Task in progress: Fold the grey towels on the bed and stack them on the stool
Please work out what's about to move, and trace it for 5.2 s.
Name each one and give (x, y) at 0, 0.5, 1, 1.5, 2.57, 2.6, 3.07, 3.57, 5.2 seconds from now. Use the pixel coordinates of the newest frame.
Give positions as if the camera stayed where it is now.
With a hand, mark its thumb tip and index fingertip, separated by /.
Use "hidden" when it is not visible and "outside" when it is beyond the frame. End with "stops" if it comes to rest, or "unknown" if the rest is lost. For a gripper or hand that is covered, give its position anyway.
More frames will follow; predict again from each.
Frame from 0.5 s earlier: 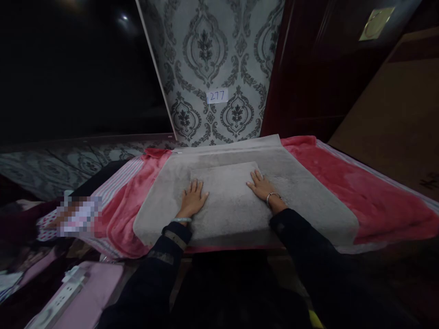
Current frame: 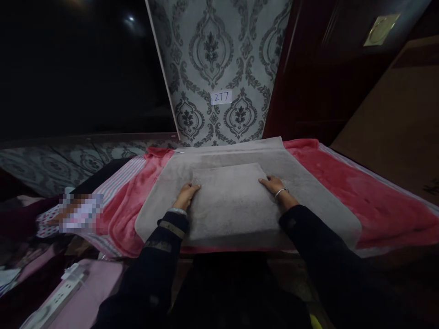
small folded grey towel: (232, 198) (230, 186) (230, 186) (230, 186) (230, 186) (230, 186) (230, 186) (230, 186) (225, 190)
right hand: (258, 180)/(262, 178) (261, 170)/(263, 167) (243, 195)/(246, 183) (247, 196)/(248, 184) (253, 173)/(255, 168) (254, 174)/(257, 168) (232, 198)/(233, 185) (251, 198)/(253, 185) (256, 180)/(254, 181)

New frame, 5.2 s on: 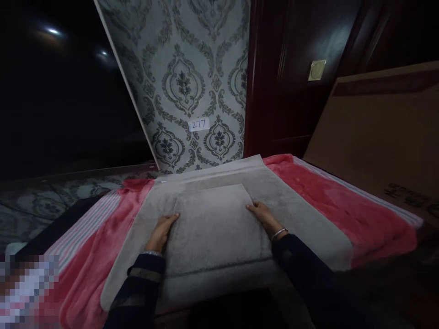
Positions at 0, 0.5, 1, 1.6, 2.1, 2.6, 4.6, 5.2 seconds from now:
small folded grey towel: (215, 226) (216, 225) (219, 223) (227, 241) (224, 240) (222, 226) (408, 269) hidden
left hand: (181, 214)/(179, 219) (187, 216)/(182, 215) (187, 183)/(186, 180) (203, 193)/(200, 199) (203, 191)/(200, 196) (205, 191)/(200, 193) (432, 171)/(407, 163) unknown
right hand: (246, 206)/(244, 207) (245, 207)/(242, 207) (261, 222)/(259, 211) (254, 251)/(249, 247) (250, 248)/(247, 240) (252, 248)/(250, 241) unknown

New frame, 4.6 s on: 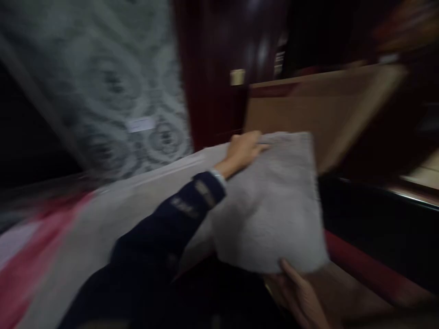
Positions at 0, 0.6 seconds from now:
small folded grey towel: (271, 203) outside
left hand: (271, 146)/(266, 143) outside

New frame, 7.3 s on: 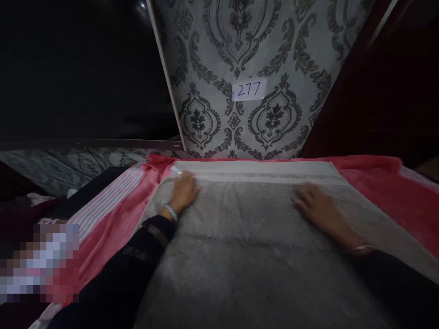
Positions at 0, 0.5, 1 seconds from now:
left hand: (199, 188)/(195, 177) (179, 183)/(176, 176) (189, 182)/(184, 176)

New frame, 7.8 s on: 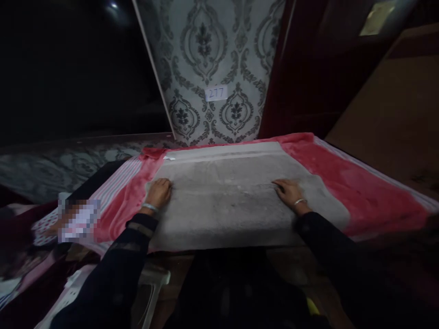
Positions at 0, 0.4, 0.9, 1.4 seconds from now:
left hand: (171, 189)/(172, 189) (170, 187)/(172, 186) (168, 188)/(168, 189) (161, 193)/(162, 193)
right hand: (277, 188)/(272, 183) (297, 184)/(287, 179) (300, 181)/(294, 181) (300, 184)/(295, 184)

